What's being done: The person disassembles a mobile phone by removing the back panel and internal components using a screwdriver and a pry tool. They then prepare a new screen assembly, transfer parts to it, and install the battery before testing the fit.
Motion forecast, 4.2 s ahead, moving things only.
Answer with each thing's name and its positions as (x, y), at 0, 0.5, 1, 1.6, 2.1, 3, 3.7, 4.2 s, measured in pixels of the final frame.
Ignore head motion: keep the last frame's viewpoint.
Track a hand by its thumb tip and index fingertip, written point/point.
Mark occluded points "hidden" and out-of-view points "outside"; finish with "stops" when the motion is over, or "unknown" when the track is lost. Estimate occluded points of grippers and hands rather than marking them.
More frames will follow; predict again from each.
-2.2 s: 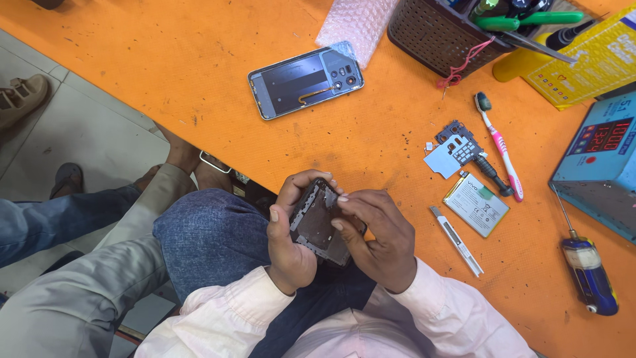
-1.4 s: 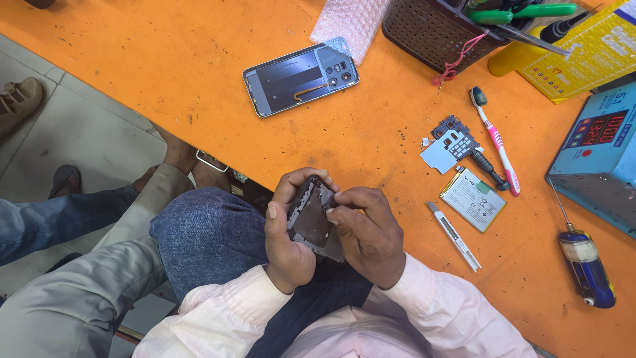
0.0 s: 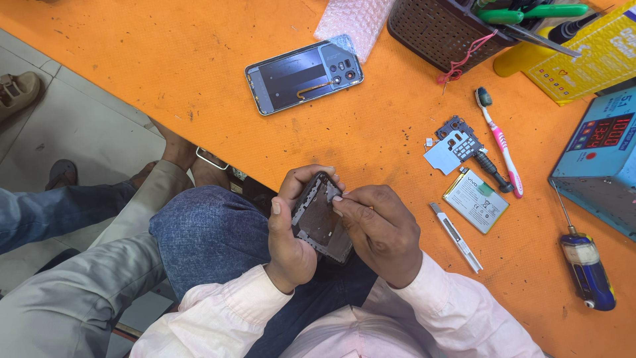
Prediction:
opened phone chassis: (322, 219) (321, 217) (308, 218) (320, 247) (325, 257) (306, 230) (357, 288) (349, 279)
metal tweezers: (541, 41) (541, 41) (541, 41) (541, 41) (541, 41) (541, 41) (467, 178) (434, 238)
left hand: (272, 200)/(326, 177) (276, 199)/(329, 174) (228, 189)/(297, 164) (257, 200)/(327, 188) (288, 200)/(345, 204) (245, 173)/(305, 167) (323, 217)/(382, 246) (338, 226)/(387, 261)
right hand: (337, 210)/(337, 200) (340, 215)/(344, 203) (341, 266)/(347, 260) (334, 225)/(336, 209) (339, 223)/(343, 216) (338, 305)/(337, 267) (635, 20)/outside (419, 232)/(417, 219)

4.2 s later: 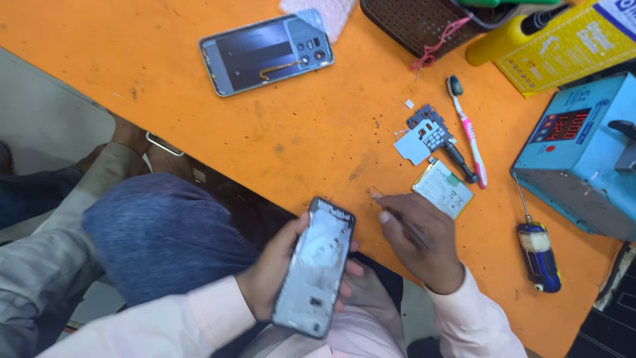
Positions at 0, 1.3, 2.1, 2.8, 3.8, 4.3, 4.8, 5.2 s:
opened phone chassis: (314, 267) (308, 259) (308, 260) (308, 261) (305, 258) (306, 257) (309, 256) (315, 258)
metal tweezers: (402, 223) (391, 232) (386, 231) (385, 232) (371, 232) (349, 296) (333, 351) (337, 339)
left hand: (301, 211)/(353, 246) (299, 210)/(344, 238) (298, 210)/(344, 238) (299, 211)/(344, 237) (297, 206)/(344, 236) (300, 207)/(336, 227) (301, 210)/(343, 225) (299, 211)/(342, 243)
right hand: (387, 215)/(385, 202) (357, 218)/(357, 207) (357, 219)/(356, 206) (356, 219)/(356, 207) (341, 214)/(341, 205) (309, 273)/(309, 264) (290, 334)/(286, 324) (300, 330)/(289, 319)

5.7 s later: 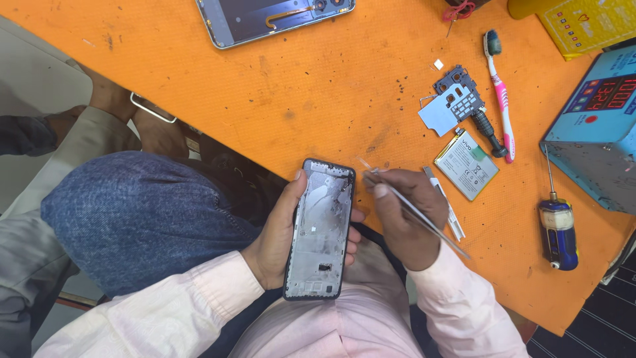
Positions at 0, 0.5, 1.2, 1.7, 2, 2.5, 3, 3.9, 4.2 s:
opened phone chassis: (320, 230) (317, 229) (320, 230) (326, 229) (328, 229) (329, 232) (331, 232) (280, 195) (272, 194)
metal tweezers: (416, 212) (404, 213) (404, 220) (403, 216) (404, 218) (406, 250) (414, 310) (383, 101) (359, 129)
left hand: (292, 170)/(358, 217) (289, 170)/(357, 214) (293, 169)/(357, 215) (306, 173)/(354, 211) (310, 173)/(355, 211) (309, 176)/(354, 209) (309, 184)/(352, 210) (207, 173)/(318, 152) (189, 172)/(313, 153)
right hand: (384, 187)/(386, 176) (367, 188)/(370, 179) (369, 185)/(375, 180) (372, 184)/(377, 178) (369, 187)/(373, 183) (369, 216)/(372, 214) (371, 273)/(380, 268) (369, 134)/(400, 147) (321, 238)/(327, 249)

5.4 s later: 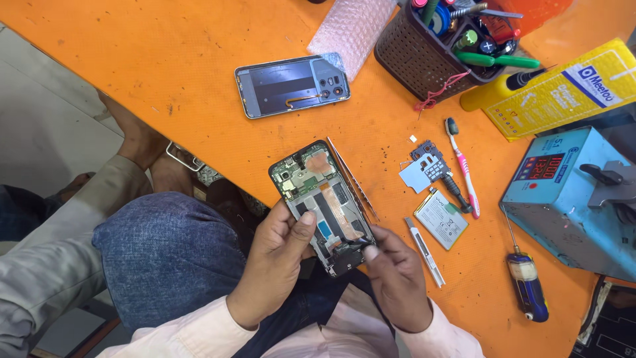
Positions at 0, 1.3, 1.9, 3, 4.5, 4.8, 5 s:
opened phone chassis: (322, 208) (334, 223) (308, 247) (320, 190) stops
metal tweezers: (353, 180) (353, 180) (363, 173) (402, 126) stops
yellow Meetoo box: (562, 91) (562, 91) (562, 91) (562, 91) (549, 99) (575, 139) (597, 173)
left hand: (310, 214)/(325, 204) (329, 229)/(329, 199) (281, 216)/(341, 211) (377, 228)/(375, 228) (181, 209)/(149, 176) (176, 229)/(140, 202) (222, 247)/(202, 215)
right hand: (369, 251)/(357, 224) (368, 235)/(357, 225) (359, 182)/(367, 182) (393, 263)/(383, 242) (561, 100)/(611, 62) unknown

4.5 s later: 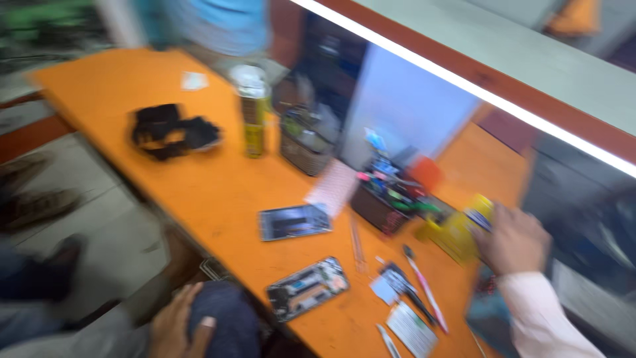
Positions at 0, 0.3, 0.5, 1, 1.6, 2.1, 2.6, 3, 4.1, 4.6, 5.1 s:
yellow Meetoo box: (465, 231) (484, 254) (498, 272) (310, 339) (263, 208) (262, 213) stops
yellow-backed phone screen with flex cable: hidden hidden hidden hidden (368, 311) (323, 307) (309, 327) outside hidden hidden outside
left hand: (208, 313)/(192, 285) (196, 337)/(174, 313) (231, 351)/(221, 321) (286, 322)/(296, 286) (273, 224)/(256, 205) (313, 315)/(317, 283) (313, 326)/(313, 315) (284, 334)/(293, 329) (157, 220)/(170, 213) (251, 306)/(261, 299) (299, 348)/(315, 350)

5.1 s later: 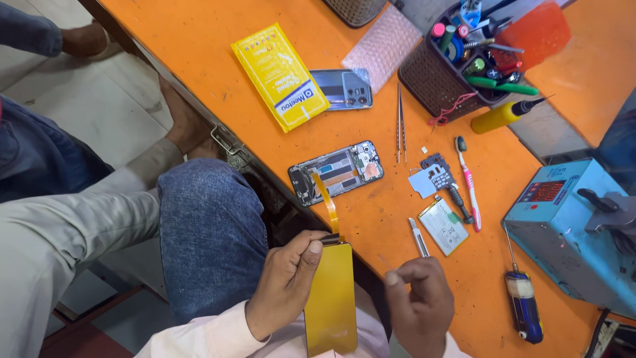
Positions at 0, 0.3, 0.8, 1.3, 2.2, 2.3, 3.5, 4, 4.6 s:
yellow-backed phone screen with flex cable: (330, 299) (337, 300) (346, 316) (342, 311) (342, 313) (342, 313) (347, 314) (348, 313) (332, 284)
left hand: (320, 241)/(336, 242) (332, 250)/(346, 245) (353, 275)/(356, 242) (351, 282)/(359, 272) (343, 287)/(358, 276) (344, 286)/(358, 278) (348, 292)/(351, 289) (346, 292)/(341, 294) (307, 245)/(321, 234)
right hand: (385, 275)/(392, 277) (386, 330)/(387, 318) (372, 288)/(389, 255) (361, 278)/(358, 268) (352, 289)/(355, 275) (353, 289)/(356, 276) (367, 279)/(380, 239) (363, 278)/(379, 235) (375, 302)/(380, 267)

